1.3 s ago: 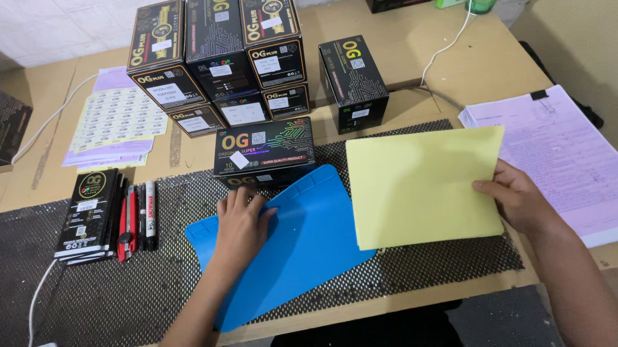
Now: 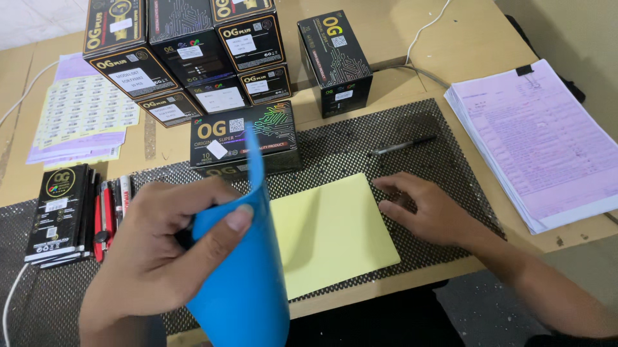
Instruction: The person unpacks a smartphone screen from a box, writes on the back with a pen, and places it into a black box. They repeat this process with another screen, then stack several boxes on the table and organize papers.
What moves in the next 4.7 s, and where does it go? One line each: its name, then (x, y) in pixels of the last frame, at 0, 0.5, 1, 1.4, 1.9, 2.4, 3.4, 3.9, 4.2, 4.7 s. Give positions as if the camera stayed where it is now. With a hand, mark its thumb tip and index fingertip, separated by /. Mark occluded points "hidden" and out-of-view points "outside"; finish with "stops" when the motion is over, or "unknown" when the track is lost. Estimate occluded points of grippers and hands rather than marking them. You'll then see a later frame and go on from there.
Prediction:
blue silicone mat: (241, 270) (322, 225) (315, 218) (323, 244) (324, 243) (327, 248) stops
black OG Original Super box: (244, 143) (244, 143) (244, 143) (244, 143) (244, 143) (244, 143) (323, 177) (316, 182) (313, 183) (310, 188)
left hand: (247, 214)/(232, 240) (291, 185)/(287, 195) (274, 177)/(277, 175) (286, 200)/(289, 197) (309, 215)/(301, 188) (272, 180)/(253, 155) (303, 217)/(279, 186) (337, 239)/(314, 209) (341, 242)/(315, 214) (344, 248)/(316, 215)
right hand: (381, 206)/(373, 183) (385, 226)/(376, 226) (387, 214)/(376, 207) (397, 245)/(390, 228) (399, 248)/(413, 218) (337, 215)/(330, 174) (359, 199)/(360, 163) (322, 199)/(306, 155) (325, 206)/(305, 158) (321, 210)/(314, 186)

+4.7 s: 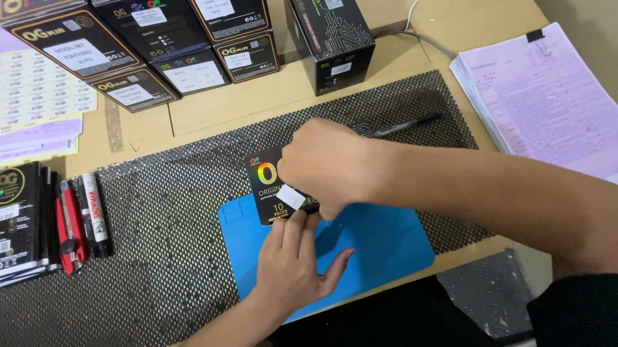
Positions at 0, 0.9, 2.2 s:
black OG Original Super box: (309, 183) (317, 167) (320, 175)
left hand: (351, 249)/(318, 214) (335, 240)/(317, 208) (345, 239)/(300, 157)
right hand: (322, 206)/(312, 179) (297, 66)/(314, 54) (413, 110)/(404, 83)

